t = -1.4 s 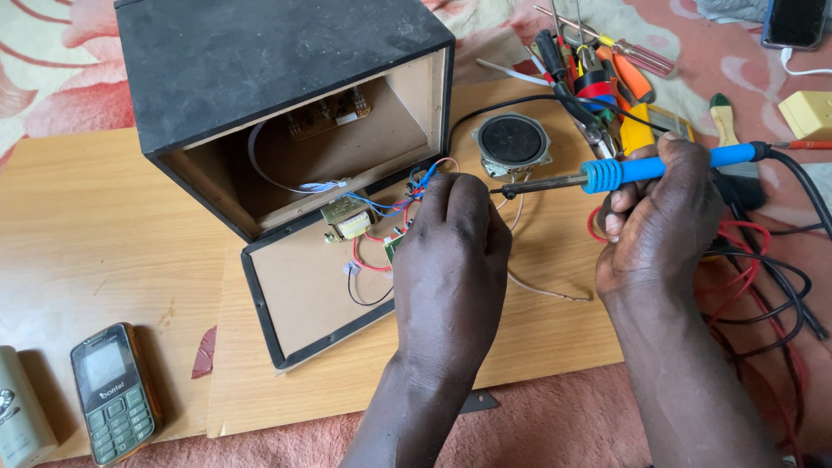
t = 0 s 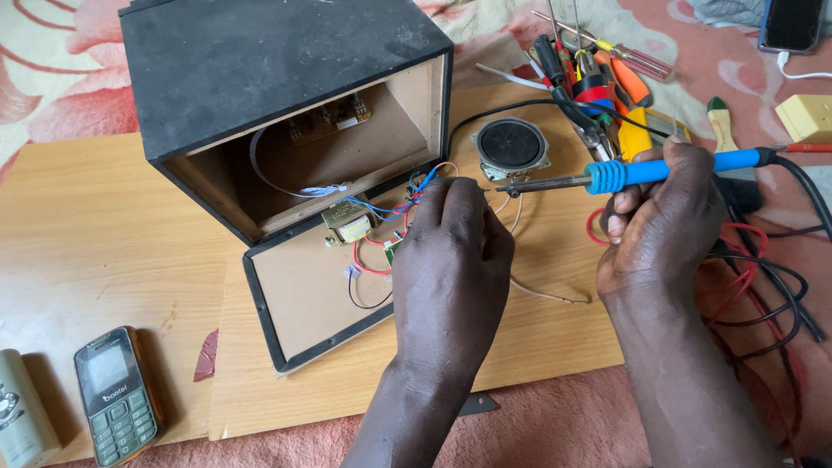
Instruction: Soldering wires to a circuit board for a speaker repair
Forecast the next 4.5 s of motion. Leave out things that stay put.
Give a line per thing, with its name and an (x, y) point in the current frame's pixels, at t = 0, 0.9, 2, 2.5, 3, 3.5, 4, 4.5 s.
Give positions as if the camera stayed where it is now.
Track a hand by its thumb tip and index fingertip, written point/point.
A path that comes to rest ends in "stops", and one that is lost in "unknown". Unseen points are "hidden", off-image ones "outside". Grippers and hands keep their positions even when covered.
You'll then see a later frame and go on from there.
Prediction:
blue soldering iron: (632, 173) (634, 172) (632, 171) (632, 170) (627, 164) (619, 166) stops
thin pinkish speaker wire: (497, 211) (496, 210) (484, 219) stops
left hand: (479, 228)/(478, 229) (478, 219)/(478, 186) (388, 180)/(393, 198) (433, 185)/(432, 199) (458, 204)/(458, 204) stops

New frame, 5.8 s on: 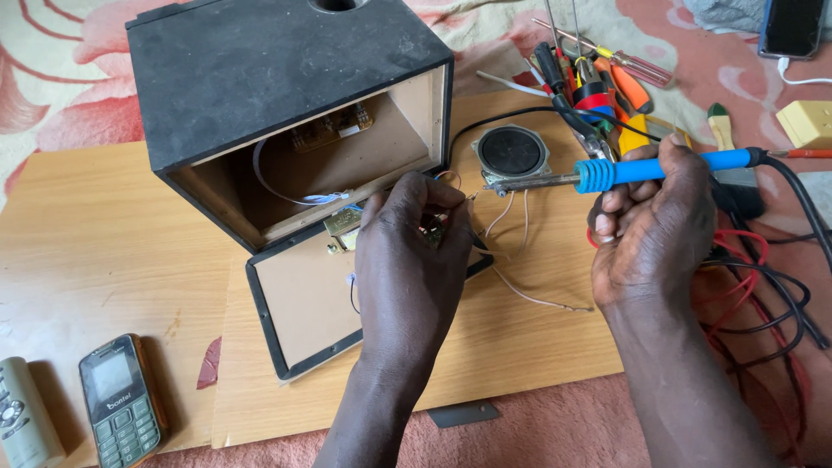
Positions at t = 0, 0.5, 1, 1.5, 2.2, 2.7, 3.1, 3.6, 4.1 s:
thin pinkish speaker wire: (486, 233) (486, 232) (486, 232) (486, 233) (486, 233) (485, 234) (492, 223) (490, 226) (492, 210)
left hand: (462, 213)/(459, 217) (462, 212)/(459, 215) (463, 212)/(458, 216) (460, 213)/(458, 216) (462, 212)/(460, 218) (462, 215)/(464, 216) (475, 243)/(472, 237) (475, 229)/(476, 227) (485, 229)/(489, 232)

